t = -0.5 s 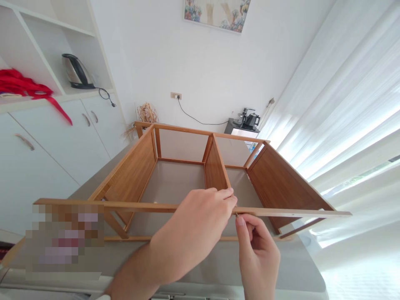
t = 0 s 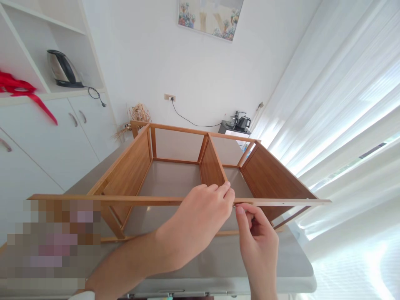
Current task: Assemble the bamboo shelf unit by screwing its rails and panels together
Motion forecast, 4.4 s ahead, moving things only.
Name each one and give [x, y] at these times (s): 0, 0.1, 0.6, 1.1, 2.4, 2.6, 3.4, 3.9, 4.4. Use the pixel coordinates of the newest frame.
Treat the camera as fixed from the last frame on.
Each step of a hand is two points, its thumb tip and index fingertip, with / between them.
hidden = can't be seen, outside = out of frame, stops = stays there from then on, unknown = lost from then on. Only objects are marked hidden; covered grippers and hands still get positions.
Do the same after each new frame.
left hand: [224, 206]/[229, 202] [223, 206]/[229, 199] [224, 203]/[226, 200] [225, 204]/[225, 206] [226, 207]/[231, 209] [228, 206]/[232, 209] [228, 206]/[232, 209] stops
right hand: [239, 209]/[237, 211] [240, 210]/[238, 212] [252, 232]/[250, 218] [242, 225]/[240, 217] [231, 222]/[230, 219] [235, 227]/[235, 222] [247, 225]/[241, 217] [249, 224]/[239, 213] [232, 222]/[228, 220]

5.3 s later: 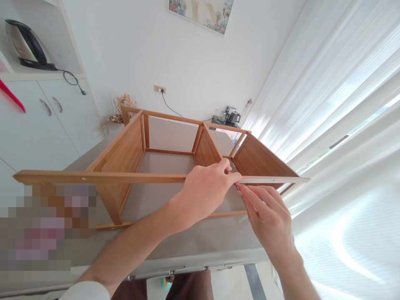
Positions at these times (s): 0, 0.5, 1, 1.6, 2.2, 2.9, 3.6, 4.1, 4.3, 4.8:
right hand: [245, 196]/[238, 187] [232, 195]/[229, 194] [239, 197]/[235, 190] [240, 196]/[234, 189] [237, 194]/[233, 192] [238, 198]/[234, 192] [245, 197]/[237, 189] [232, 200]/[230, 200] [237, 200]/[233, 195] [240, 196]/[237, 189]

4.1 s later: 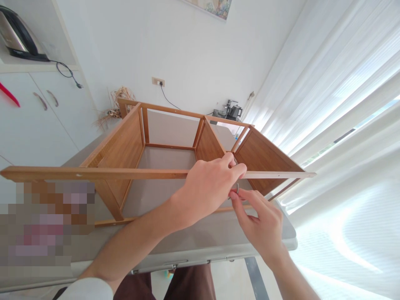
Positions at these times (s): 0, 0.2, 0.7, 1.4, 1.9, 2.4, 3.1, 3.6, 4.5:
left hand: [223, 179]/[232, 179] [227, 175]/[233, 179] [227, 175]/[233, 179] [225, 179]/[232, 184] [227, 176]/[238, 181] stops
right hand: [236, 197]/[235, 197] [241, 197]/[238, 192] [245, 192]/[242, 186] [236, 191]/[232, 192] [242, 193]/[238, 191] [245, 193]/[240, 187] [244, 192]/[239, 188] [236, 188]/[228, 193] [242, 191]/[238, 186]

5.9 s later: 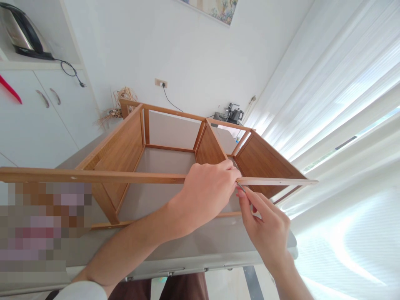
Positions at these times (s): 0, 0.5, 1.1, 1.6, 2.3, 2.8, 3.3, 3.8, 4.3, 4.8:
left hand: [231, 179]/[237, 177] [230, 180]/[235, 179] [230, 180]/[235, 180] [229, 181]/[235, 177] [228, 180]/[236, 175] [229, 179]/[234, 178] [228, 179]/[233, 178] [228, 179]/[228, 183] [229, 180]/[232, 181] [230, 179]/[234, 180]
right hand: [243, 196]/[240, 192] [244, 200]/[239, 193] [245, 198]/[238, 196] [246, 199]/[240, 191] [244, 199]/[238, 190] [244, 197]/[240, 191] [245, 196]/[240, 190] [239, 196]/[234, 198] [244, 201]/[241, 198] [249, 197]/[245, 191]

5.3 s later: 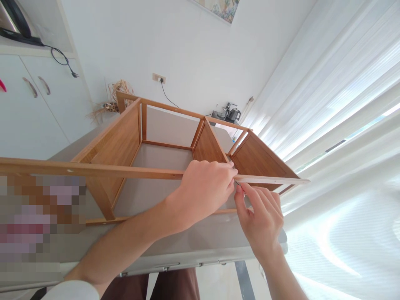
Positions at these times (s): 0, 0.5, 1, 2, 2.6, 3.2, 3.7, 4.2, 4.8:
right hand: [241, 191]/[239, 187] [240, 192]/[238, 188] [234, 189]/[229, 191] [239, 193]/[238, 196] [239, 197]/[237, 197] [241, 192]/[238, 193] [234, 189]/[232, 195] [241, 194]/[239, 195] [240, 194]/[238, 193]

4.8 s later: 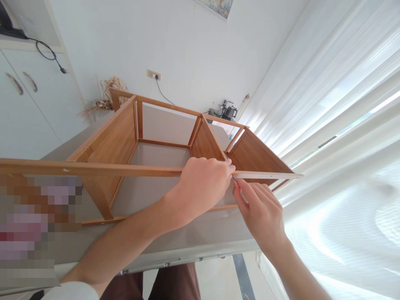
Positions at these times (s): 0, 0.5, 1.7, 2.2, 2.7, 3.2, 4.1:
right hand: [238, 189]/[235, 189] [242, 189]/[237, 183] [238, 190]/[234, 190] [232, 187]/[226, 192] [232, 192]/[226, 192] [243, 190]/[236, 185] [248, 189]/[239, 184]

